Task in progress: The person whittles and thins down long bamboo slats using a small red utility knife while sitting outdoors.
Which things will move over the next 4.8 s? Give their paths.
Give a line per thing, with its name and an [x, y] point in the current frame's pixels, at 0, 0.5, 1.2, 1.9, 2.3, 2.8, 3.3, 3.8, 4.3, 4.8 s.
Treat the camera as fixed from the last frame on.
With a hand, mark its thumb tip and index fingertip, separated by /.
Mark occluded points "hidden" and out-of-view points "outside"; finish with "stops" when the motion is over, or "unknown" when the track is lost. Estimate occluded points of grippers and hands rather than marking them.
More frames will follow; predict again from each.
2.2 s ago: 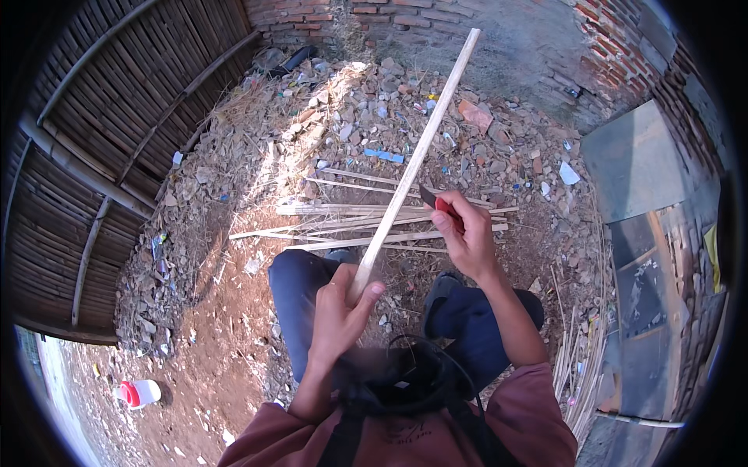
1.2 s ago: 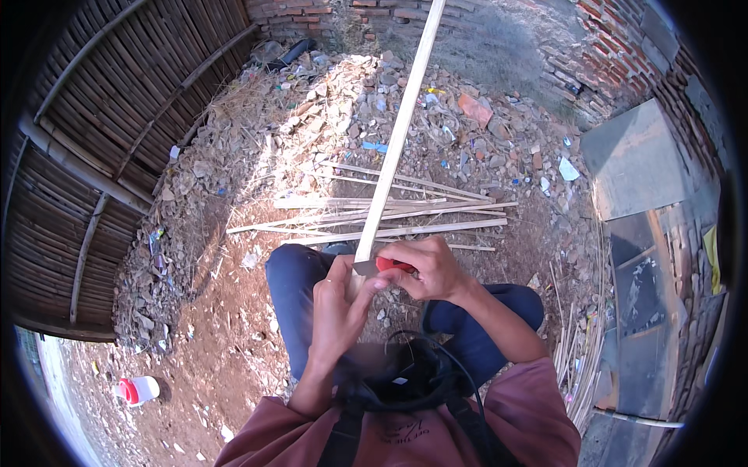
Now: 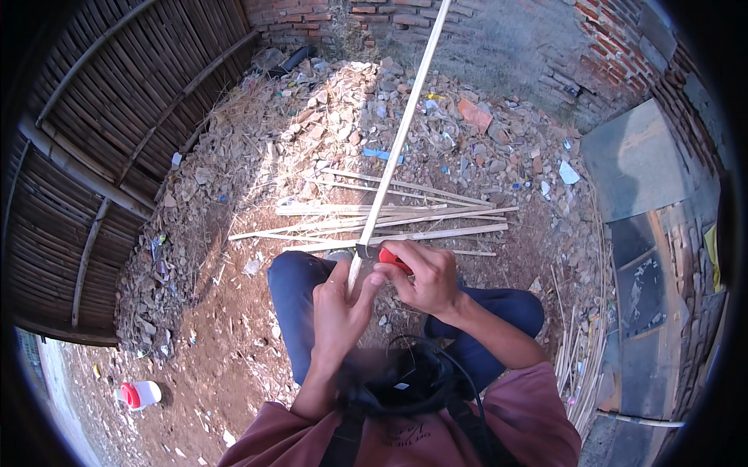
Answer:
long pale bamboo slat: [400, 140] [412, 142] [412, 144] [413, 144] [425, 146] [421, 140] [413, 140] [422, 151] [446, 209] [447, 192]
red utility knife: [388, 257] [389, 267] [387, 262] [420, 214] [441, 195] [399, 254] [395, 254] [420, 220] [502, 159] [474, 199]
left hand: [377, 268]/[363, 276] [380, 281]/[368, 276] [380, 271]/[362, 283] [378, 278]/[363, 291] [374, 284]/[366, 294] [379, 282]/[375, 280] [377, 272]/[372, 287] [374, 286]/[372, 302] [368, 329]/[357, 338] [382, 309]/[370, 310]
right hand: [377, 265]/[386, 248] [379, 278]/[383, 261] [375, 275]/[383, 255] [403, 221]/[411, 209] [429, 200]/[435, 194] [388, 268]/[398, 253] [384, 268]/[394, 252] [403, 228]/[412, 219] [502, 149]/[488, 153] [462, 184]/[443, 171]

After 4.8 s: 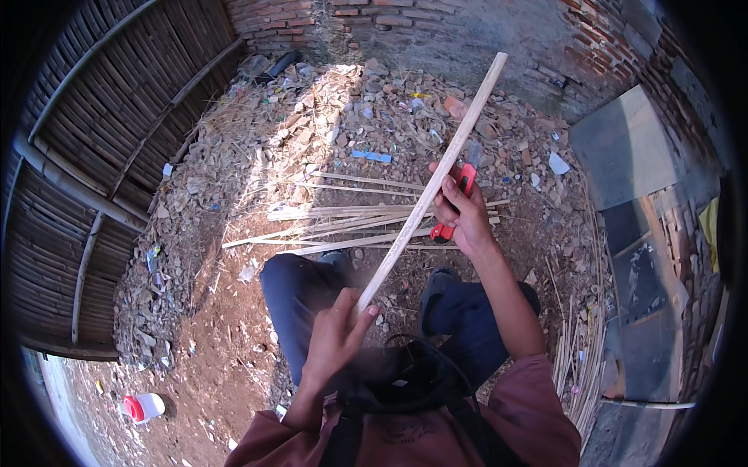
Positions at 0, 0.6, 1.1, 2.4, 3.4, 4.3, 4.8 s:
long pale bamboo slat: [434, 187] [423, 152] [405, 147] [388, 150] [392, 171] [376, 222] [388, 177]
red utility knife: [460, 193] [409, 229] [382, 266] [381, 249] [408, 202] [480, 157] [461, 173]
left hand: [376, 306]/[364, 308] [366, 280]/[362, 277] [375, 278]/[361, 268] [370, 270]/[351, 276] [360, 298]/[340, 303] [344, 335]/[329, 343] [345, 291]/[340, 300]
right hand: [447, 178]/[428, 167] [397, 239]/[400, 226] [369, 282]/[373, 259] [368, 261]/[380, 252] [391, 216]/[402, 213] [469, 148]/[475, 152] [450, 160]/[435, 158]

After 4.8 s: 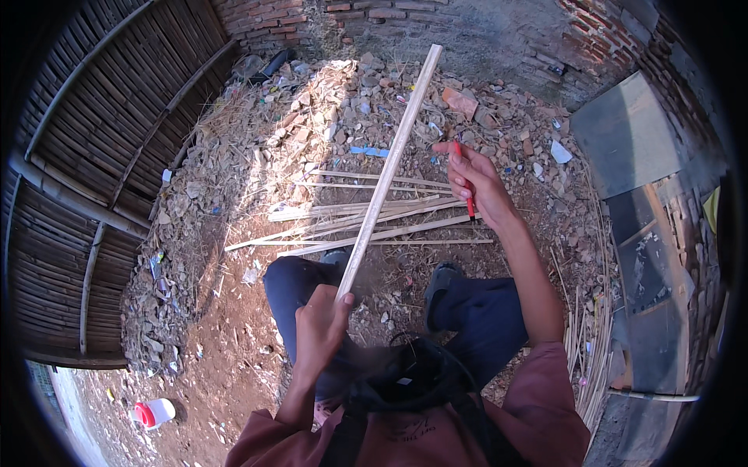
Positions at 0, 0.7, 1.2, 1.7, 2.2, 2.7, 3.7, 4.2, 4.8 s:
long pale bamboo slat: [387, 175] [423, 169] [435, 165] [372, 150] [372, 152] [368, 151] [367, 149] [368, 147] [394, 165]
red utility knife: [462, 169] [454, 187] [480, 171] [386, 255] [373, 269] [372, 263] [372, 252] [378, 236] [433, 168]
left hand: [347, 294]/[342, 303] [387, 309]/[371, 288] [378, 303]/[374, 297] [383, 298]/[363, 284] [373, 284]/[362, 280] [374, 275]/[364, 269] [364, 265]/[361, 261] [364, 269]/[358, 268] [367, 302]/[354, 315]
right hand: [450, 156]/[435, 153] [426, 184]/[415, 168] [459, 156]/[448, 151] [378, 269]/[386, 250] [369, 285]/[370, 261] [370, 275]/[369, 256] [368, 261]/[373, 248] [369, 249]/[375, 230] [422, 170]/[426, 162]

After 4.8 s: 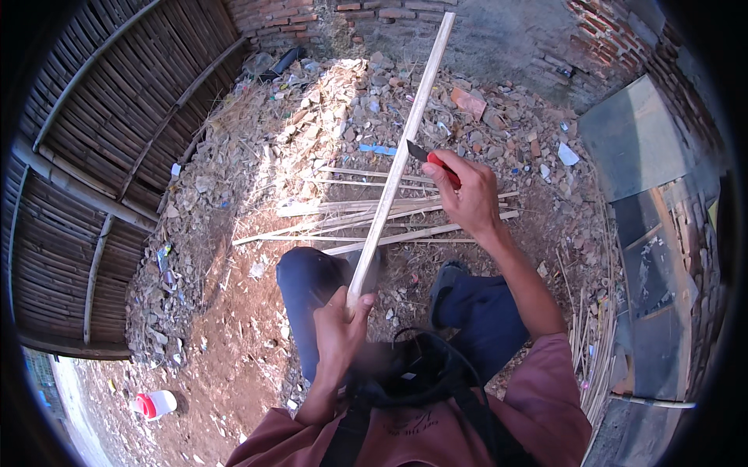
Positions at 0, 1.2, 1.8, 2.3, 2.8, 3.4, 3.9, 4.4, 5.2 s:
long pale bamboo slat: [400, 161] [418, 155] [383, 157] [374, 158] [377, 166] [367, 168] [359, 171] [365, 171] [359, 171]
red utility knife: [438, 163] [446, 179] [383, 244] [374, 255] [382, 242] [374, 260] stops
left hand: [372, 295]/[358, 308] [378, 279]/[375, 278] [364, 270]/[362, 265] [366, 268]/[352, 271] [378, 273]/[361, 259] [374, 276]/[356, 250] [375, 281]/[353, 244] [372, 281]/[350, 239] [360, 280]/[347, 236]
right hand: [427, 165]/[431, 158] [428, 172]/[415, 174] [378, 255]/[383, 240] [373, 266]/[375, 249] [378, 254]/[380, 238] [372, 271]/[373, 254] [371, 282]/[366, 261] [369, 278]/[366, 261] [368, 276]/[368, 257]

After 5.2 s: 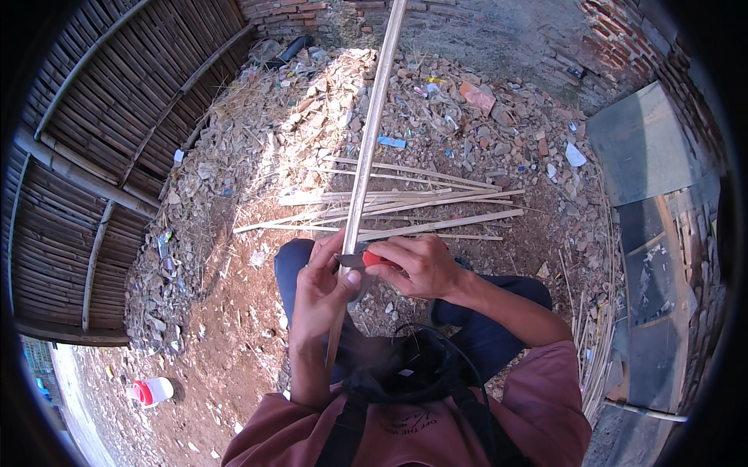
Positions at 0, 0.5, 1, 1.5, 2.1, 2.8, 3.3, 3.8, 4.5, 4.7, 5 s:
long pale bamboo slat: [365, 163] [364, 164] [362, 164] [364, 164] [364, 164] [367, 164] [369, 164] [372, 164] [376, 159] [373, 160] [384, 158]
red utility knife: [373, 259] [372, 262] [371, 260] [373, 257] [373, 258] [375, 258] [375, 255] [376, 253] [378, 246] [379, 243] [402, 205]
left hand: [362, 275]/[350, 230] [361, 272]/[349, 230] [361, 271]/[349, 233] [362, 265]/[350, 233] [361, 268]/[349, 232] [360, 267]/[347, 235] [360, 265]/[346, 233] [361, 264]/[344, 234] [360, 258]/[343, 237] [358, 257]/[341, 237] [361, 264]/[346, 243]
right hand: [370, 271]/[371, 252] [371, 274]/[371, 255] [370, 275]/[367, 253] [371, 271]/[371, 250] [371, 270]/[372, 252] [372, 271]/[373, 250] [372, 269]/[373, 249] [372, 266]/[373, 248] [374, 258]/[378, 240] [373, 254]/[378, 239] [393, 221]/[398, 201]

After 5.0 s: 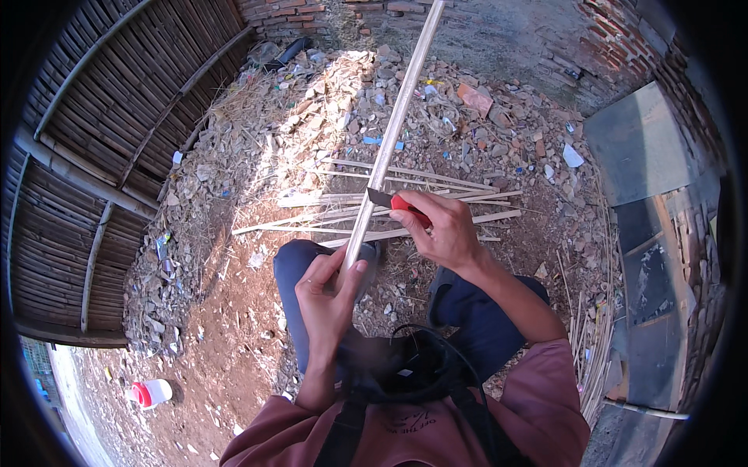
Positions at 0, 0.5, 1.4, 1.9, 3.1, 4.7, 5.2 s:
long pale bamboo slat: [383, 159] [394, 176] [381, 164] [380, 163] stops
red utility knife: [402, 205] [429, 176] [382, 249] [379, 251] [382, 240] [378, 250] [388, 230]
left hand: [361, 264]/[347, 243] [362, 279]/[351, 260] [361, 265]/[362, 255] [363, 262]/[357, 271] [365, 252]/[359, 264] [375, 261]/[354, 275] [375, 263]/[360, 267]
right hand: [393, 221]/[398, 201] [418, 186]/[420, 173] [373, 264]/[381, 249] [374, 263]/[378, 248] [377, 252]/[382, 231] [375, 260]/[380, 249] [379, 243]/[389, 233]

